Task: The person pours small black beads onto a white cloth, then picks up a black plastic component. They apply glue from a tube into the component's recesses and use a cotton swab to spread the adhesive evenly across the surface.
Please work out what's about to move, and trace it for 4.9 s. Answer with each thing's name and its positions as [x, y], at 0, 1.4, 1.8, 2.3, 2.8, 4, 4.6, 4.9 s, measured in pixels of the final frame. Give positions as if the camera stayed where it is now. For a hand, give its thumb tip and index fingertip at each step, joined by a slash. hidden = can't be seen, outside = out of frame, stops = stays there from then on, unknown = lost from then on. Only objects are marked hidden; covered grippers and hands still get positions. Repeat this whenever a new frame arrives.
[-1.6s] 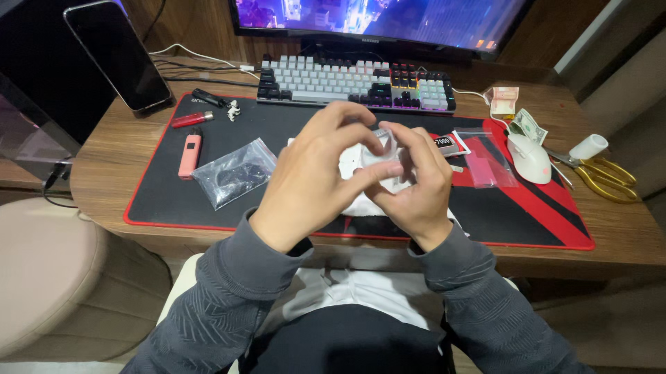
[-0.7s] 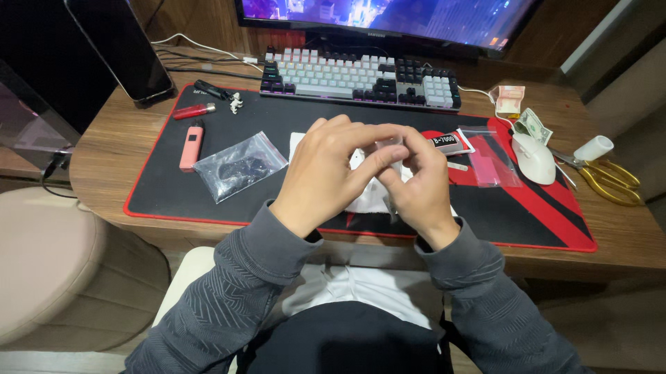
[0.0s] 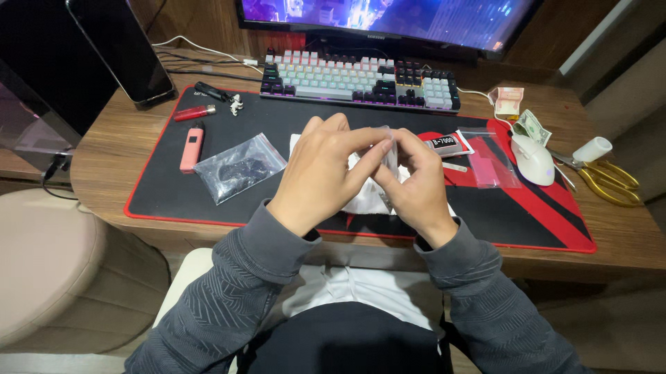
small clear labeled bag of beads: [388, 158] [400, 164] [392, 168] [385, 168] [385, 165] [380, 163] stops
left hand: [386, 147]/[393, 139] [291, 98]/[287, 97] [280, 101]/[277, 102] [282, 106]/[280, 109] [283, 108]/[282, 112] stops
right hand: [368, 158]/[372, 145] [393, 176]/[393, 153] [385, 180]/[384, 157] [379, 184]/[377, 158] [379, 178]/[379, 154] [376, 173]/[381, 153] [374, 174]/[378, 154] [374, 170]/[376, 151]

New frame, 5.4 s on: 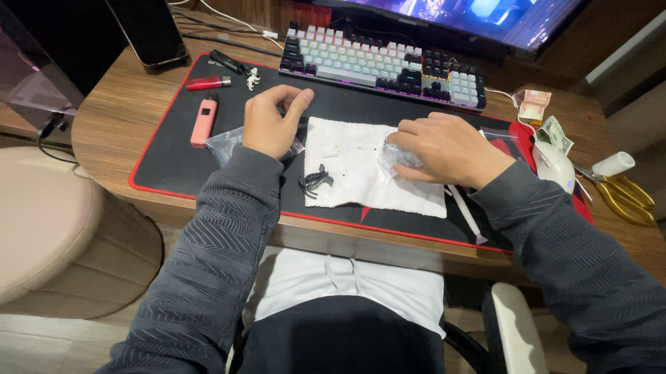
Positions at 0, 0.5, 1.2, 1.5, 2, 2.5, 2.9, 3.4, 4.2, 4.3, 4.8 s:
small clear labeled bag of beads: [400, 157] [400, 157] [399, 157] [399, 156] [419, 146] [448, 133] [412, 93] [402, 105] [390, 96] [393, 97] [394, 101]
left hand: [310, 90]/[307, 98] [310, 90]/[307, 99] [311, 90]/[308, 100] [311, 91]/[307, 101] [310, 89]/[306, 97] [381, 109]/[371, 79] [405, 92]/[420, 71] [415, 75]/[422, 78] [406, 47]/[408, 71] [412, 51]/[407, 79] [407, 55]/[415, 81]
right hand: [395, 166]/[396, 145] [395, 168]/[396, 146] [396, 163]/[401, 147] [397, 161]/[402, 148] [416, 154]/[414, 131] [451, 124]/[456, 95] [415, 82]/[425, 60] [430, 72]/[430, 77] [420, 71]/[415, 82] [424, 69]/[420, 84] [421, 77]/[419, 87]

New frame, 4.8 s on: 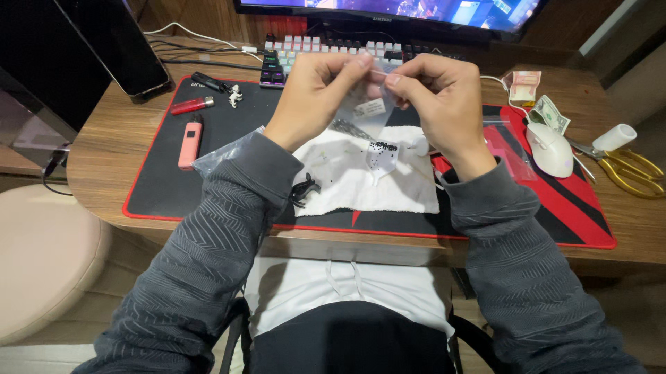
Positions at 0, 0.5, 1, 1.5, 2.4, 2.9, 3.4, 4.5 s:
small clear labeled bag of beads: [366, 104] [321, 95] [317, 102] stops
black plastic claw clip: [304, 190] [304, 190] [304, 190] [304, 190] [306, 190] [303, 190] [384, 195] [364, 229]
left hand: [368, 58]/[383, 81] [332, 58]/[327, 64] [273, 111]/[261, 88] [281, 162]/[252, 121] [326, 214]/[313, 166] [299, 208]/[316, 186] [382, 225]/[396, 169] [383, 248]/[362, 197]
right hand: [390, 77]/[389, 87] [443, 109]/[422, 104] [465, 158]/[453, 149] [450, 184]/[442, 178] [442, 191]/[438, 182] [449, 179]/[444, 173] [461, 184]/[457, 182] [375, 245]/[381, 230]

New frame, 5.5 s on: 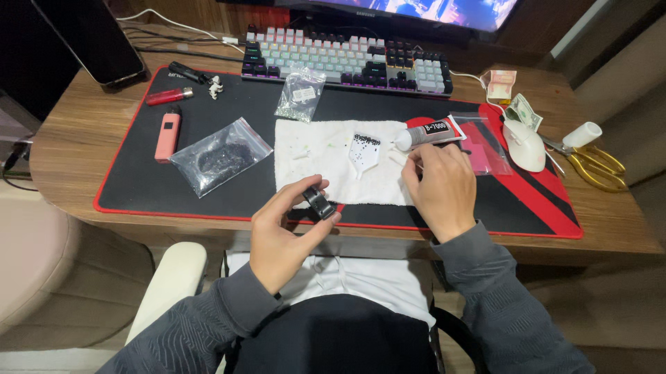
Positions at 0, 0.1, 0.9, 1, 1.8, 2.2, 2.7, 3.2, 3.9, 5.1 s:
black plastic claw clip: [317, 203] [318, 202] [318, 202] [318, 202] [358, 214] [325, 191] [319, 187] [319, 188] [320, 189] [460, 265]
wooden cotton swab: [400, 163] [399, 162] [399, 158] [399, 158] [423, 222] [408, 142] [406, 156] [402, 162] [398, 167] [398, 167]
B-7000 glue tube: [430, 133] [430, 133] [430, 133] [430, 133] [430, 133] [430, 133] [430, 133] [430, 133] [416, 137] hidden
left hand: [340, 217]/[321, 179] [343, 218]/[322, 180] [341, 218]/[321, 181] [341, 218]/[321, 181] [378, 244]/[356, 179] [340, 206]/[321, 166] [334, 204]/[316, 168] [335, 205]/[317, 170] [336, 206]/[318, 170] [507, 313]/[484, 205]
right hand: [413, 163]/[416, 164] [411, 161]/[411, 163] [409, 158]/[406, 158] [409, 157]/[406, 157] [450, 212]/[461, 208] [417, 142]/[419, 143] [409, 153]/[407, 154] [408, 160]/[408, 161] [422, 153]/[405, 126] outside

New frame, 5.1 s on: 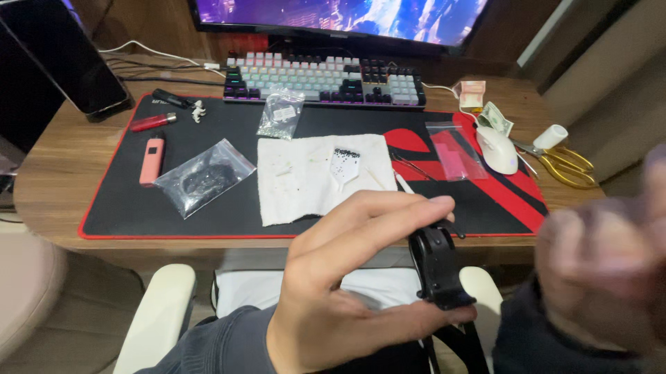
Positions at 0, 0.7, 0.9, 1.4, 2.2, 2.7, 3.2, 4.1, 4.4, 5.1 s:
black plastic claw clip: [437, 265] [425, 248] stops
B-7000 glue tube: hidden [593, 228] [587, 226] [559, 218] [555, 220] [558, 230] [558, 230] [550, 229] stops
left hand: [471, 302]/[440, 203] [461, 288]/[426, 195] [456, 282]/[427, 196] [458, 282]/[426, 196] [456, 282]/[428, 197] [451, 269]/[429, 197] [447, 266]/[429, 199] stops
right hand: outside/[647, 276] [604, 254]/[521, 203] [568, 257]/[510, 209] [536, 250]/[480, 212] [521, 250]/[479, 214] [515, 261]/[478, 219] [514, 261]/[480, 222] [509, 252]/[480, 221] stops

